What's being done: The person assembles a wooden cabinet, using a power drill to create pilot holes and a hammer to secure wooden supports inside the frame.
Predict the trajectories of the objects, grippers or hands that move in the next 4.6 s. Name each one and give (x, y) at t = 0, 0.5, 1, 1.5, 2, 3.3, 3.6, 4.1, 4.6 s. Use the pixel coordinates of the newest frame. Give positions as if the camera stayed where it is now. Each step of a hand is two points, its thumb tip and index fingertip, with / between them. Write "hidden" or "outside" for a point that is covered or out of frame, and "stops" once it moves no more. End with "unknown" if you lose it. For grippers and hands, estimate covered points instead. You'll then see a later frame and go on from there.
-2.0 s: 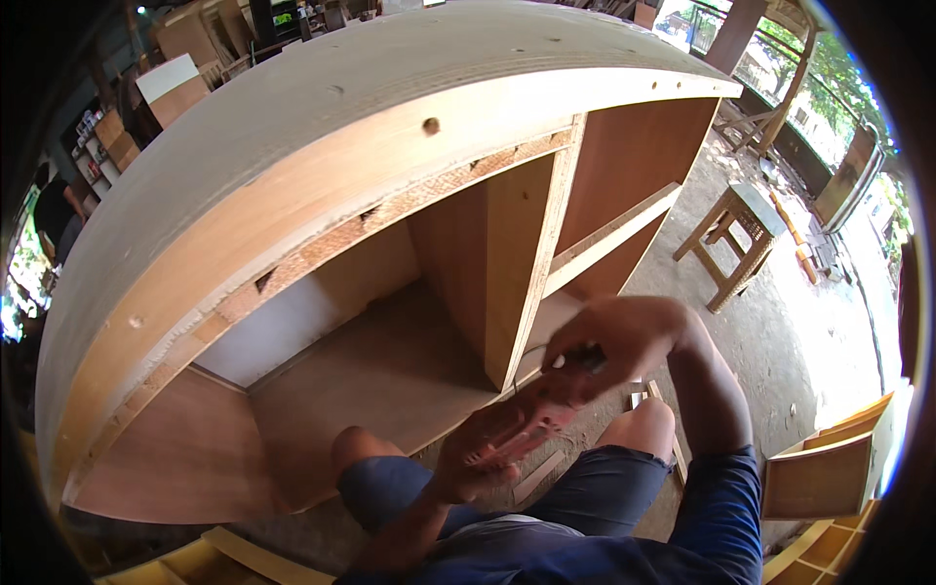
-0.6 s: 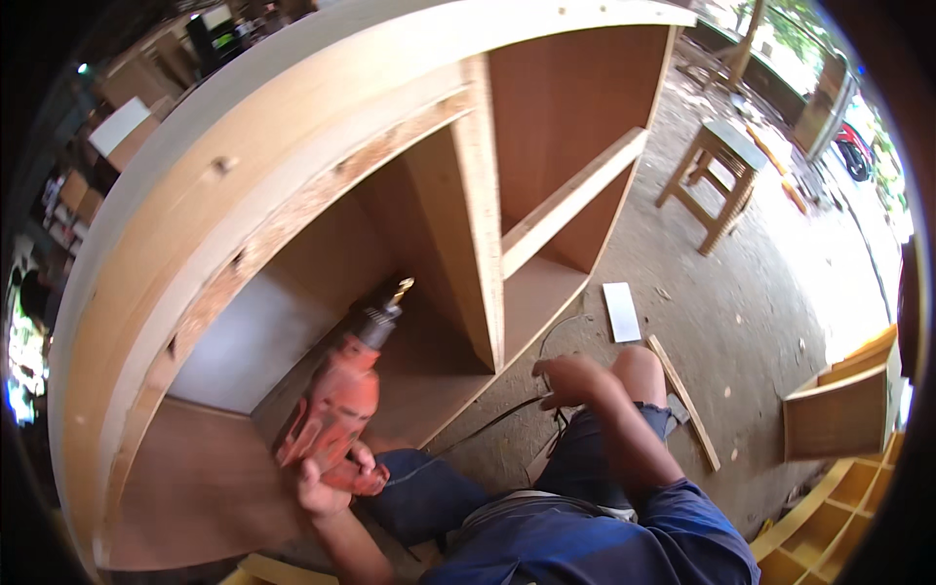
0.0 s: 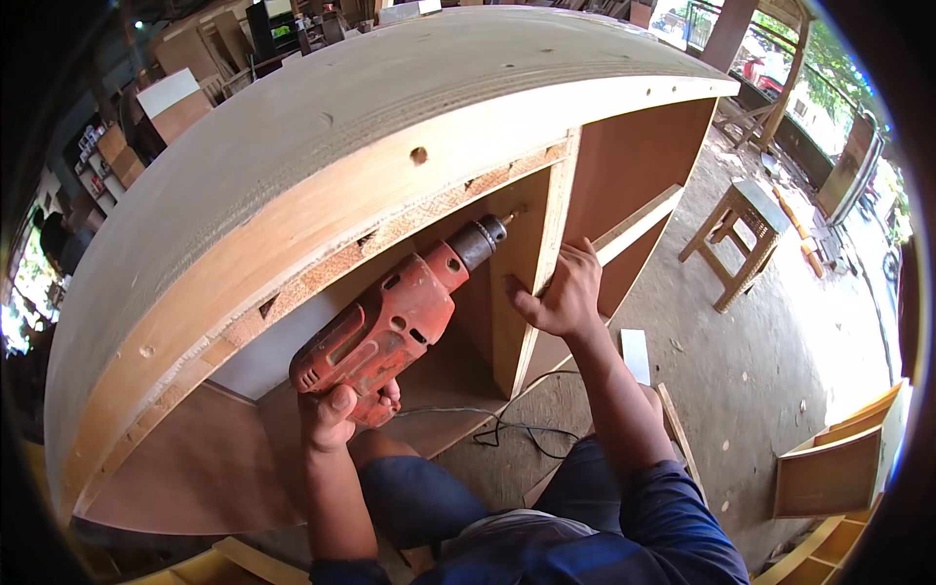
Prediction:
red corded power drill: (388, 325) (387, 316) (375, 310) (371, 307) (373, 324) (378, 317) (368, 312) (435, 346) (449, 346)
left hand: (345, 393)/(368, 336) (338, 384)/(363, 328) (316, 367)/(342, 323) (300, 345)/(338, 314) (309, 386)/(340, 329) (337, 385)/(341, 317) (301, 343)/(345, 313) (360, 364)/(432, 356) (369, 382)/(442, 353)

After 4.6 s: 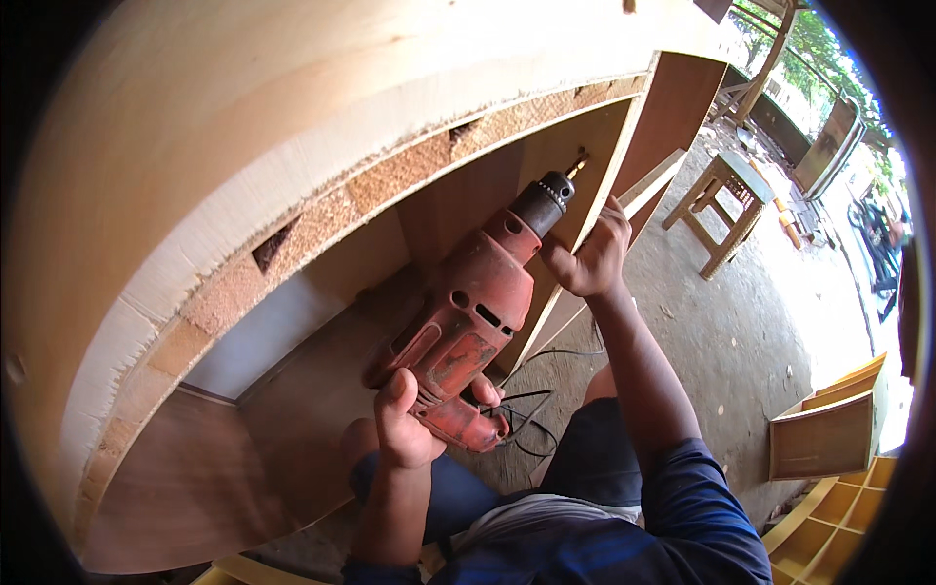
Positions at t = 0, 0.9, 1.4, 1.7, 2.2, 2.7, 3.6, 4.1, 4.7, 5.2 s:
red corded power drill: (468, 319) (456, 307) (442, 305) (429, 309) (413, 314) (398, 344) (430, 376) (421, 370) (429, 376) (434, 378)
left hand: (376, 370)/(456, 327) (404, 377)/(435, 323) (393, 375)/(425, 329) (383, 375)/(411, 323) (352, 381)/(398, 319) (341, 400)/(387, 344) (399, 403)/(416, 375) (390, 391)/(406, 365) (384, 389)/(430, 383) (390, 396)/(435, 392)
right hand: (544, 241)/(553, 223) (541, 242)/(546, 221) (539, 241)/(545, 216) (537, 238)/(546, 217) (545, 236)/(559, 230) (543, 238)/(558, 228) (530, 230)/(558, 233) (524, 233)/(550, 228) stops

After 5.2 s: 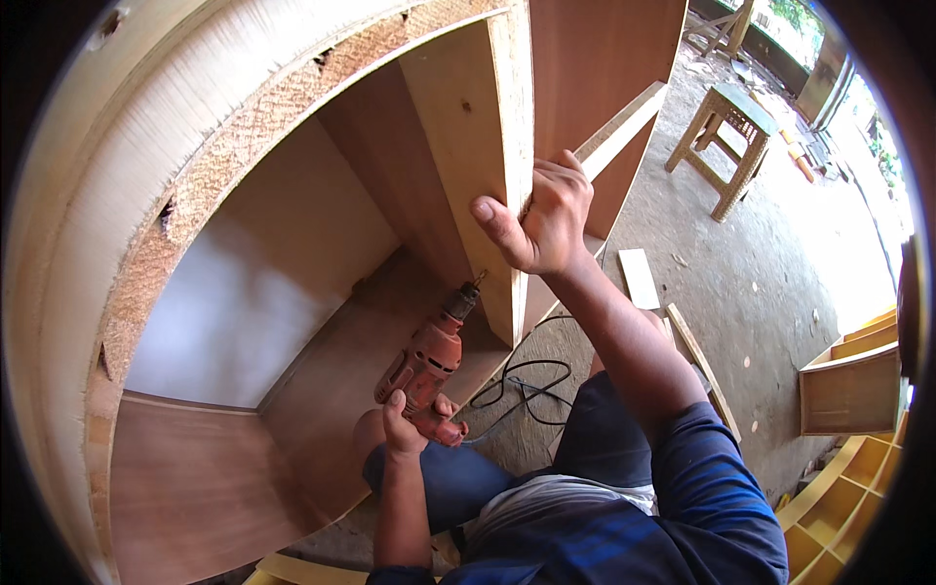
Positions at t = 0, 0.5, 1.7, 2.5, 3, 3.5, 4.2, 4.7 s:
red corded power drill: (429, 364) (426, 365) (439, 376) (453, 391) (455, 390) (471, 397) (460, 385) (461, 386)
left hand: (385, 388)/(433, 377) (385, 392)/(428, 378) (415, 369)/(442, 371) (429, 385)/(456, 387) (431, 382)/(461, 397) (447, 398)/(478, 402) (439, 384)/(466, 391) (442, 386)/(465, 391)

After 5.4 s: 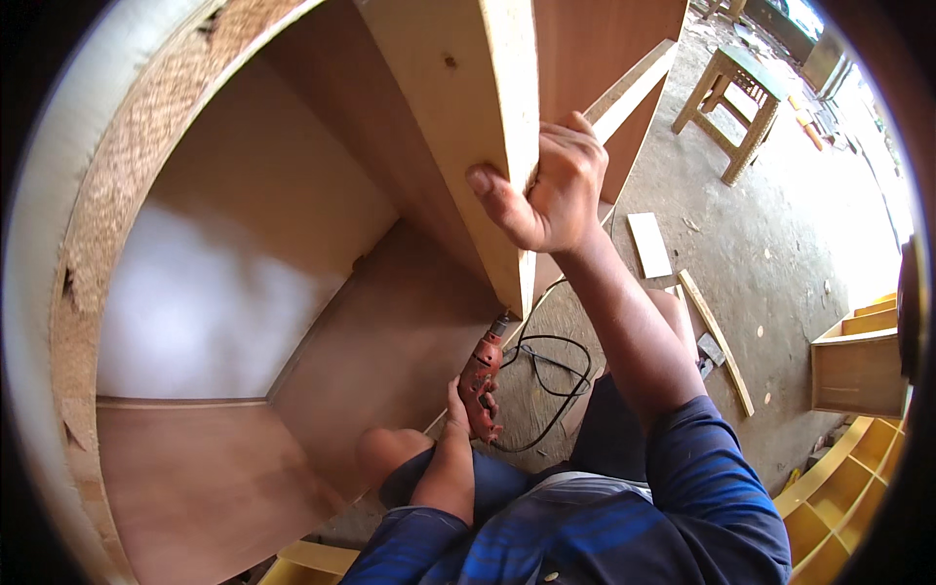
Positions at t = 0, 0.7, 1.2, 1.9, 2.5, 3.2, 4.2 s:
red corded power drill: (481, 374) (461, 360) (454, 344) (476, 370) (472, 361) (472, 363) (444, 431)
left hand: (455, 370)/(489, 379) (439, 358)/(464, 363) (441, 341)/(447, 346) (453, 369)/(476, 369) (458, 368)/(466, 362) (458, 367)/(467, 363) (380, 392)/(385, 386)
right hand: (468, 185)/(500, 157) (471, 181)/(499, 158) (465, 187)/(497, 157) (464, 182)/(498, 161) (462, 179)/(496, 152) (489, 207)/(523, 156) (504, 425)/(482, 411)

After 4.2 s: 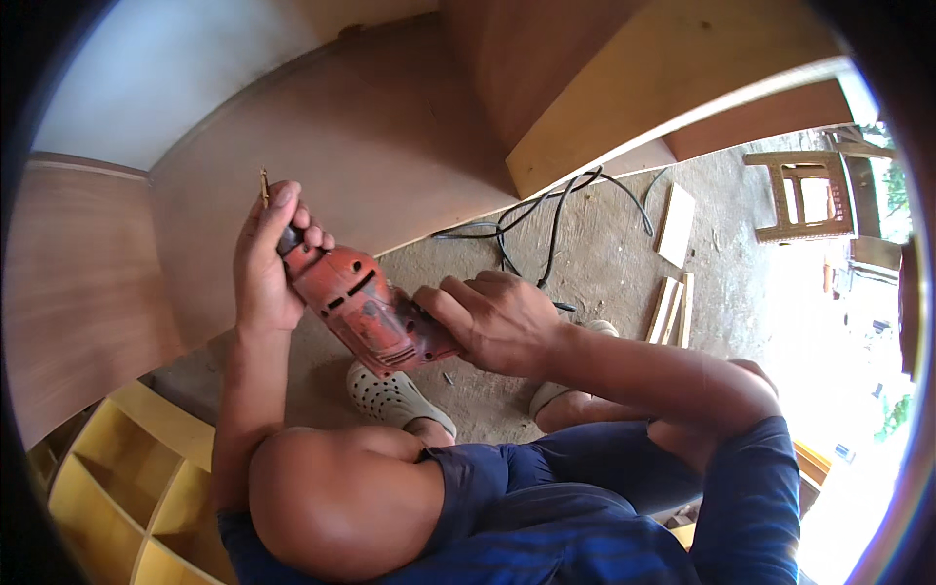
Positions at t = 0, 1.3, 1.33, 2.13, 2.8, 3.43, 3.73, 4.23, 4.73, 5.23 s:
red corded power drill: (355, 304) (338, 280) (337, 282) (331, 276) (342, 181) (429, 188) (443, 177) (466, 140) (407, 132) (396, 123)
left hand: (283, 191)/(296, 188) (326, 209)/(342, 229) (325, 209)/(341, 230) (323, 184)/(331, 208) (300, 254)/(336, 210) (386, 250)/(418, 215) (388, 246)/(420, 213) (416, 174)/(429, 199) (426, 188)/(434, 200) (428, 200)/(431, 197)
right hand: (448, 336)/(428, 299) (439, 357)/(431, 326) (439, 358)/(432, 328) (420, 358)/(407, 314) (419, 287)/(421, 241) (630, 154)/(602, 124) (625, 156)/(595, 128) (609, 155)/(585, 122) (600, 155)/(596, 137) (583, 158)/(594, 142)

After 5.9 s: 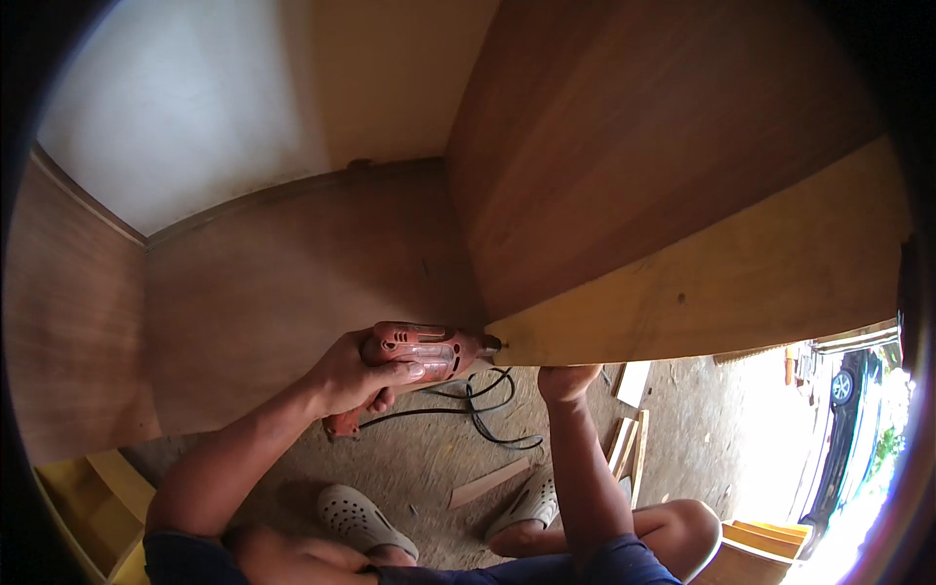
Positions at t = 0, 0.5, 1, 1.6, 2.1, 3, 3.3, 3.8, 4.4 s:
red corded power drill: (415, 354) (414, 360) (409, 362) (345, 349) (308, 341) stops
left hand: (417, 372)/(415, 352) (412, 384)/(411, 362) (400, 379)/(406, 363) (324, 350)/(349, 358) (284, 333)/(313, 344) (494, 363)/(487, 304) (504, 356)/(498, 309) (500, 359)/(494, 308) (509, 358)/(487, 314)
right hand: (570, 335)/(568, 315) (559, 331)/(567, 315) (553, 328)/(564, 313) (578, 320)/(563, 301) (584, 318)/(560, 297) (600, 530)/(598, 486) (586, 517)/(584, 476) (577, 490)/(578, 454) (564, 495)/(567, 453)

